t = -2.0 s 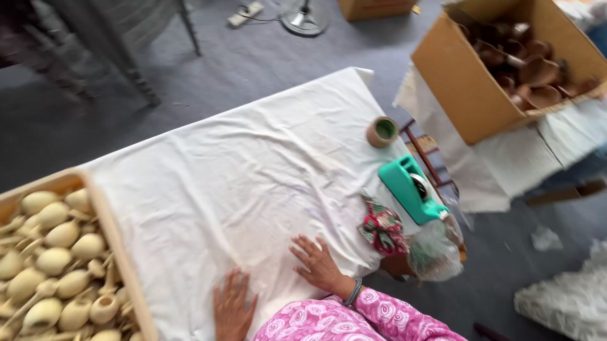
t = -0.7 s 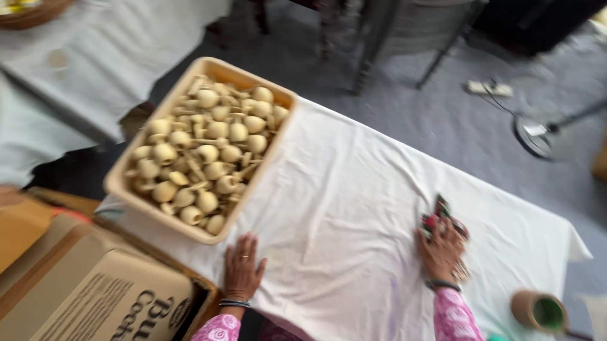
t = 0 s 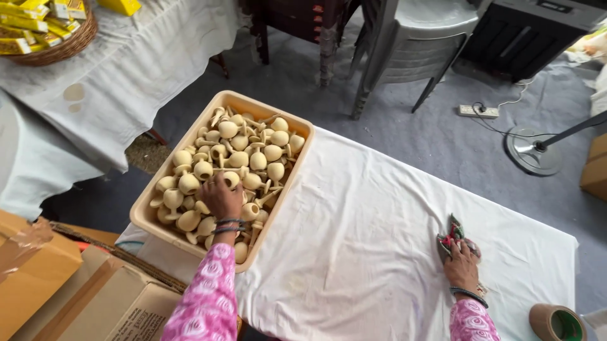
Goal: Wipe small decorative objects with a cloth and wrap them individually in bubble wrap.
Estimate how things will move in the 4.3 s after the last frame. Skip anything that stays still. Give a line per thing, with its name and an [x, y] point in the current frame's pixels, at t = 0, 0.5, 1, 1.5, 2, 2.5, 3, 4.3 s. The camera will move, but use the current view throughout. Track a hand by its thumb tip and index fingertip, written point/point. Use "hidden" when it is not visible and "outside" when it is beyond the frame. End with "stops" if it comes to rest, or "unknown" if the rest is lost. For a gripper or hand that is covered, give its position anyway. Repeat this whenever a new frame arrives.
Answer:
red and green patterned cloth: [455, 239] [413, 276] [409, 304] [390, 323] [390, 333] [383, 316] [407, 296] [433, 292]
goblet-shaped wooden pot: [229, 180] [261, 197] [300, 223] [388, 272] [403, 298] [402, 286] [393, 280] hidden
tapered wooden stick with knob: hidden [288, 199] [305, 219] [318, 223] [308, 226] [281, 220] [245, 213] [245, 213]
left hand: [241, 184]/[221, 171] [270, 193]/[260, 198] [305, 227]/[299, 219] [399, 280]/[394, 266] [301, 223]/[307, 208] [253, 188]/[245, 181] [421, 300]/[392, 275] [411, 300]/[420, 282]
right hand: [447, 254]/[452, 237] [418, 275]/[417, 268] [412, 298]/[411, 294] [384, 300]/[380, 280] [390, 311]/[392, 307] [386, 298]/[387, 293] [386, 296]/[401, 283] [422, 294]/[423, 285]

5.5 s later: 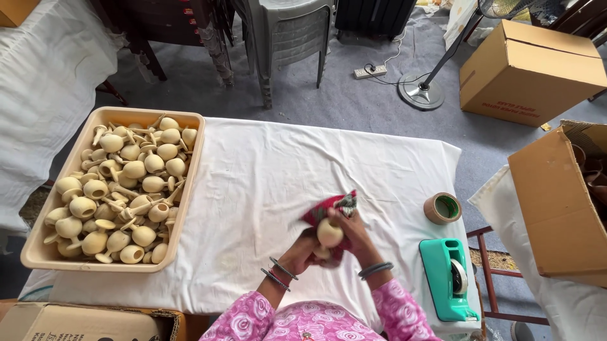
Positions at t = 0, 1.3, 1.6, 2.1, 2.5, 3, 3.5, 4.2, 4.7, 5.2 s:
red and green patterned cloth: [334, 210] [331, 251] [335, 232] [327, 212] [344, 210] [322, 246] [324, 254] [353, 212] [330, 203] [321, 244]
goblet-shaped wooden pot: [329, 234] [320, 219] [316, 214] [324, 232] [305, 212] [311, 219] [314, 229] [311, 208] [321, 217] [315, 204]
left hand: [331, 240]/[333, 237] [322, 230]/[329, 204] [327, 227]/[318, 203] [329, 239]/[327, 221] [306, 212]/[313, 209] [310, 216]/[318, 205] [323, 247]/[326, 217] [317, 216]/[309, 190] [328, 228]/[309, 192] [307, 204]/[310, 190]
right hand: [328, 214]/[328, 208] [321, 238]/[317, 227] [329, 224]/[328, 223] [325, 215]/[328, 208] [337, 205]/[335, 201] [315, 236]/[313, 221] [314, 238]/[309, 227] [346, 211]/[348, 207] [332, 201]/[324, 203] [334, 220]/[322, 214]

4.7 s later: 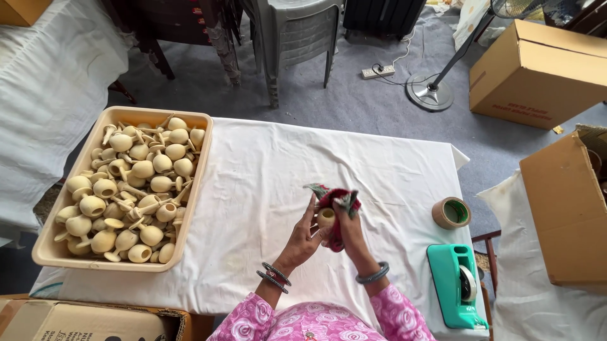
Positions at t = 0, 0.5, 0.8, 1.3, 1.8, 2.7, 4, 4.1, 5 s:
red and green patterned cloth: [336, 205] [326, 245] [327, 242] [341, 229] [332, 226] [323, 229] [326, 216] [329, 219] [336, 225]
goblet-shaped wooden pot: [326, 218] [320, 205] [323, 207] [320, 214] [303, 204] [299, 224] [312, 213] [317, 211] [322, 221]
left hand: [333, 230]/[315, 193] [312, 205]/[316, 191] [317, 211]/[316, 189] [318, 213]/[328, 212] [303, 205]/[305, 198] [295, 212]/[301, 221] [308, 211]/[319, 210] [297, 213]/[315, 214] [336, 226]/[315, 214]
right hand: [337, 203]/[329, 205] [339, 222]/[327, 215] [346, 222]/[331, 215] [339, 215]/[337, 213] [327, 227]/[328, 224] [313, 227]/[310, 217] [310, 221]/[312, 212] [308, 224]/[315, 209] [321, 231]/[324, 215]

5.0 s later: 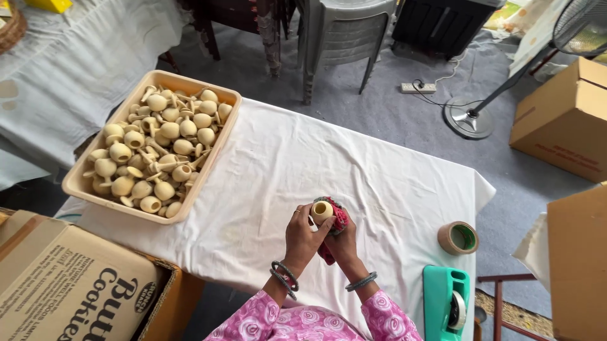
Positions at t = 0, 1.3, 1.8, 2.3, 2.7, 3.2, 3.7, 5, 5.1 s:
red and green patterned cloth: [337, 223] [304, 251] [304, 251] [304, 251] [304, 251] [301, 221] [293, 203] [280, 229] [279, 233]
tapered wooden stick with knob: [168, 166] hidden hidden hidden [145, 143] [270, 188] hidden [274, 200] [273, 204]
left hand: [334, 219]/[316, 204] [226, 183]/[214, 172] [142, 164]/[138, 153] [161, 169]/[161, 164] [163, 158]/[160, 159] [266, 192]/[276, 202] [284, 203]/[277, 187] [265, 203]/[278, 200] [265, 203]/[281, 204]
right hand: [319, 222]/[326, 208] [325, 210]/[337, 196] [326, 214]/[336, 196] [329, 218]/[341, 198] [314, 233]/[332, 212] [304, 217]/[305, 209] [297, 183]/[295, 186] [275, 215]/[278, 211] [273, 219]/[275, 213]

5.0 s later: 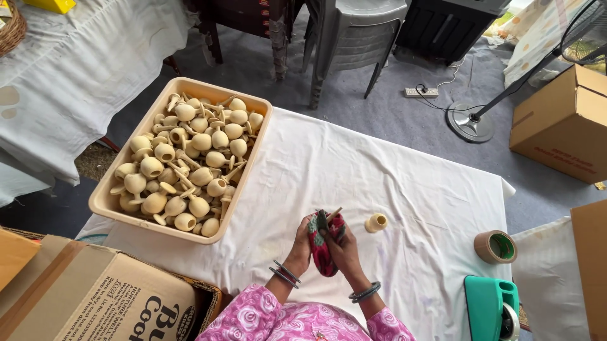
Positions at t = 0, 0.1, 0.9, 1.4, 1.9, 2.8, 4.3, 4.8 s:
red and green patterned cloth: [323, 242] [322, 247] [336, 226] [339, 230] [343, 232] [363, 223] [346, 243] [344, 247]
tapered wooden stick with knob: [333, 216] [333, 221] hidden hidden hidden [317, 208] [333, 224] [330, 223]
left hand: [311, 217]/[321, 213] [312, 218]/[325, 217] [335, 226]/[329, 212] [322, 214]/[333, 219] [334, 224]/[338, 223] [324, 213]/[333, 215] [339, 225]/[343, 223] [335, 222]/[338, 226]
right hand: [324, 230]/[326, 225] [322, 233]/[322, 227] [342, 214]/[340, 217] [341, 220]/[339, 219] [342, 223]/[342, 229] [375, 211]/[369, 210] [357, 217]/[350, 215] [352, 222]/[344, 223]

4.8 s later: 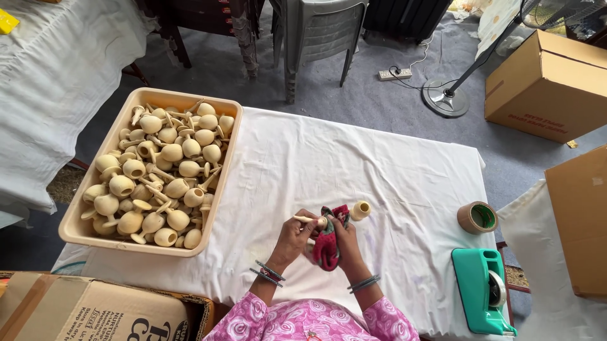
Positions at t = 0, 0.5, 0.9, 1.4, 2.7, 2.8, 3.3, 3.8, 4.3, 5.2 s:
red and green patterned cloth: [328, 242] [330, 243] [318, 239] [321, 241] [356, 273] stops
tapered wooden stick with knob: [310, 220] [313, 223] [303, 216] [308, 216] [354, 240] [369, 228] [372, 206] stops
left hand: [315, 218]/[319, 221] [316, 223]/[316, 220] [312, 220]/[312, 215] [317, 222]/[317, 218] [358, 246]/[347, 217] [358, 250]/[345, 219] [371, 225]/[352, 195] [369, 220]/[358, 201] stops
right hand: [333, 216]/[326, 218] [330, 219]/[324, 219] [321, 221]/[321, 218] [327, 220]/[326, 222] [355, 240]/[353, 238] [367, 234]/[365, 230] [372, 208]/[370, 202] [368, 209]/[366, 203] [366, 208]/[367, 204] [364, 212]/[367, 206]

